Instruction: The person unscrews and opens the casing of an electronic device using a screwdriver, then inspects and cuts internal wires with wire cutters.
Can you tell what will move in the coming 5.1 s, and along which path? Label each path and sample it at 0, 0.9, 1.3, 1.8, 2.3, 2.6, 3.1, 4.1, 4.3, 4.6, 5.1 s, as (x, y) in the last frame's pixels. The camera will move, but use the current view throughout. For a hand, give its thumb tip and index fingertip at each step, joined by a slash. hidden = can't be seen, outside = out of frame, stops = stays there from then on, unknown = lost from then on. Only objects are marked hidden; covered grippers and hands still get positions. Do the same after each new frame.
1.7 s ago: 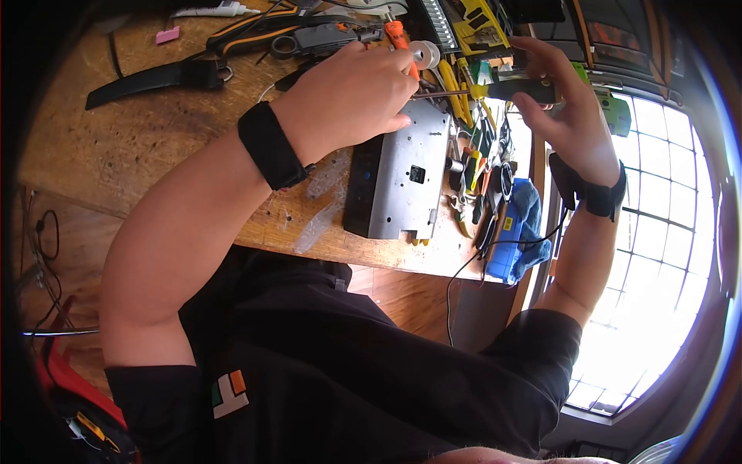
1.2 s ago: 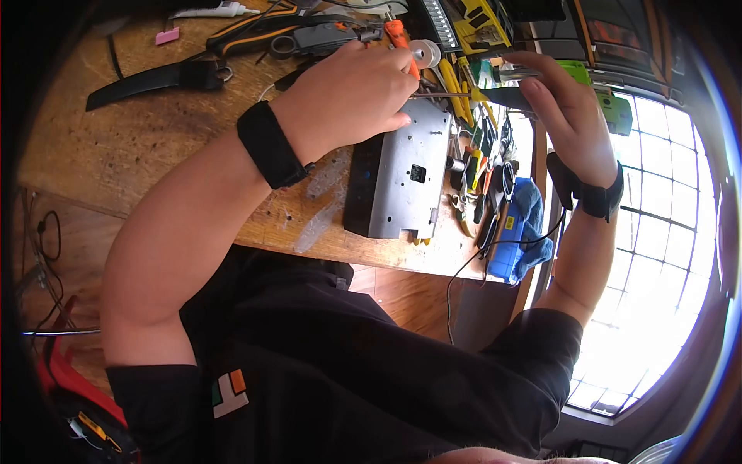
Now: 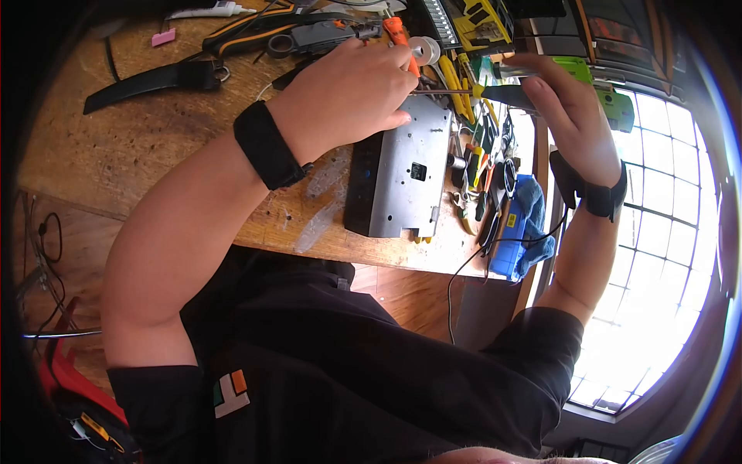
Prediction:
right hand: (521, 94)/(514, 50) (529, 91)/(533, 70) (526, 95)/(534, 77) (527, 93)/(534, 69) (521, 95)/(529, 69) (526, 92)/(535, 72) (521, 101)/(530, 77) (524, 98)/(530, 73) (522, 98)/(529, 66) (521, 98)/(531, 75) (524, 103)/(520, 69)

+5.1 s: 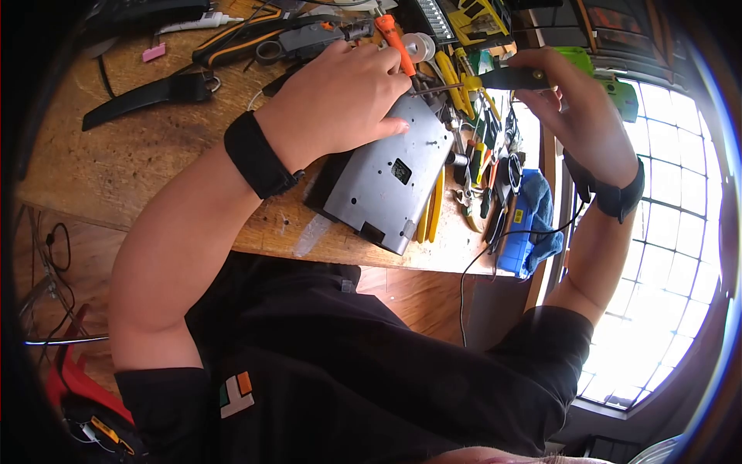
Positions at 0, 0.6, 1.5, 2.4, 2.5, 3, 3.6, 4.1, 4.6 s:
green and yellow screwdriver: (475, 82) (475, 88) hidden (476, 214) (469, 210) (481, 202) hidden hidden (482, 230)
yellow-handled wire cutters: (436, 188) (436, 188) (436, 188) (436, 188) (436, 188) (436, 188) (436, 188) (457, 191) (499, 171)
thin silver wire: hidden hidden hidden hidden hidden hidden hidden (407, 240) (488, 165)
left hand: (393, 120)/(399, 83) (398, 126)/(390, 94) (357, 277)/(371, 257) (347, 256)/(351, 246) (348, 256)/(350, 250) (347, 240)/(345, 246) (351, 251)/(357, 255) (368, 233)/(371, 234) (471, 151)/(464, 149)
right hand: (519, 94)/(512, 60) (534, 95)/(525, 66) (571, 153)/(573, 137) (462, 236)/(474, 223) (454, 232)/(467, 221) (440, 221)/(459, 210) (426, 198)/(439, 195) (463, 203)/(457, 207) (509, 188)/(488, 174)

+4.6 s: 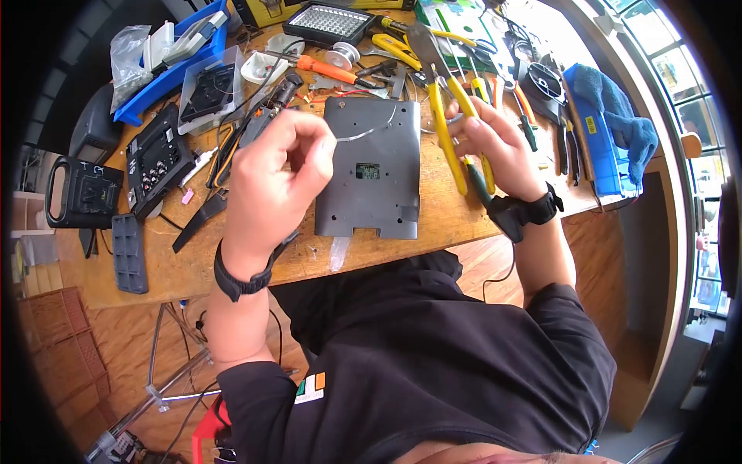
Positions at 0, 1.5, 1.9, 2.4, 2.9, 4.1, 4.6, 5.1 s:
yellow-handled wire cutters: (450, 107) (375, 103) (372, 108) (371, 114) (367, 119) stops
thin silver wire: (369, 131) (295, 96) (284, 87) (288, 88) (294, 88) (291, 86) (292, 91) (291, 93)
left hand: (329, 142)/(325, 145) (257, 103)/(261, 99) (247, 101)/(251, 96) (259, 100)/(256, 96) (269, 102)/(266, 99) (263, 102)/(260, 99) stops
right hand: (467, 116)/(446, 116) (416, 122)/(408, 139) (416, 128)/(419, 150) (416, 140)/(417, 154) (416, 159)/(397, 155) (410, 156)/(384, 151) (411, 155)/(391, 156) (408, 149)/(402, 157)

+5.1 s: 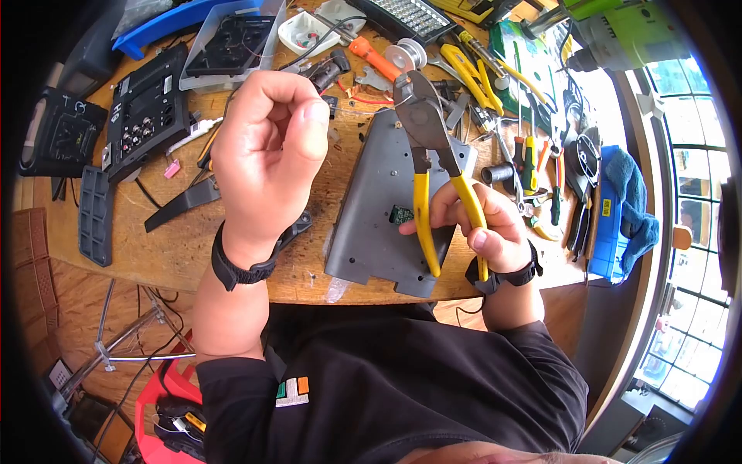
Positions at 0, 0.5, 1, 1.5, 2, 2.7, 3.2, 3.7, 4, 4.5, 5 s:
yellow-handled wire cutters: (437, 171) (433, 174) (434, 174) (434, 176) (435, 173) (435, 172) (433, 175) (433, 177) (433, 177) (432, 182) (476, 152)
thin silver wire: (368, 109) (370, 114) (374, 116) (375, 117) (372, 116) (373, 114) (374, 116) (377, 118) (380, 118) (381, 124) (353, 103)
left hand: (319, 106)/(315, 102) (325, 106)/(319, 104) (330, 108)/(320, 109) (330, 110)/(320, 110) (322, 109)/(317, 107) (326, 109)/(316, 109) (328, 109)/(318, 109) (333, 109)/(323, 110) (337, 112)/(324, 112) (337, 113)/(324, 111) (305, 99)/(307, 95)
right hand: (480, 238)/(461, 231) (481, 241)/(460, 233) (480, 242)/(455, 232) (470, 243)/(451, 232) (471, 241)/(458, 232) (474, 239)/(461, 234) (472, 239)/(463, 236) (469, 243)/(465, 238) (471, 242)/(467, 238) (466, 249)/(451, 240) (496, 230)/(478, 222)

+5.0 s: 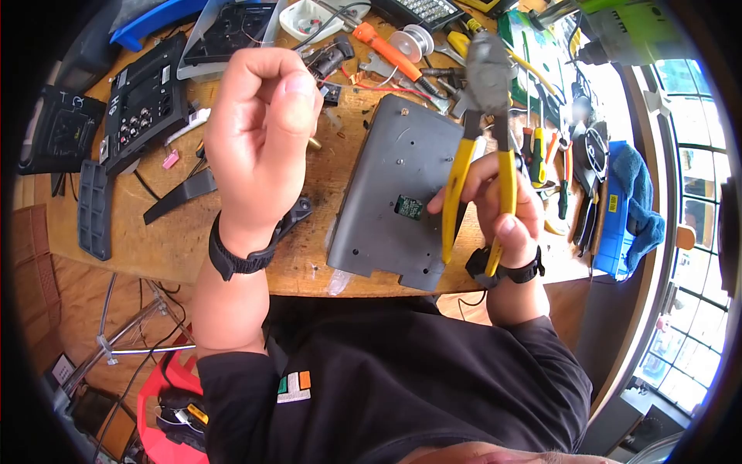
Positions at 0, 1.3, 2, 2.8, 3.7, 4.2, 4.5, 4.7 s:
yellow-handled wire cutters: (487, 142) (450, 162) (444, 168) (490, 133) (512, 134) (463, 152) (447, 157) (446, 160)
thin silver wire: (357, 87) (383, 93) (384, 104) (347, 89) (390, 118) (386, 97) stops
left hand: (305, 82)/(308, 78) (338, 86)/(333, 83) (345, 89)/(333, 92) (304, 72)/(312, 71) (365, 112)/(358, 104) (346, 86)/(338, 83) (344, 87)/(335, 84) (343, 87)/(331, 83)
right hand: (507, 224)/(488, 215) (486, 240)/(477, 232) (476, 247)/(468, 238) (501, 211)/(486, 204) (516, 197)/(495, 187) (486, 222)/(475, 219) (478, 232)/(464, 227) (475, 233)/(461, 228)

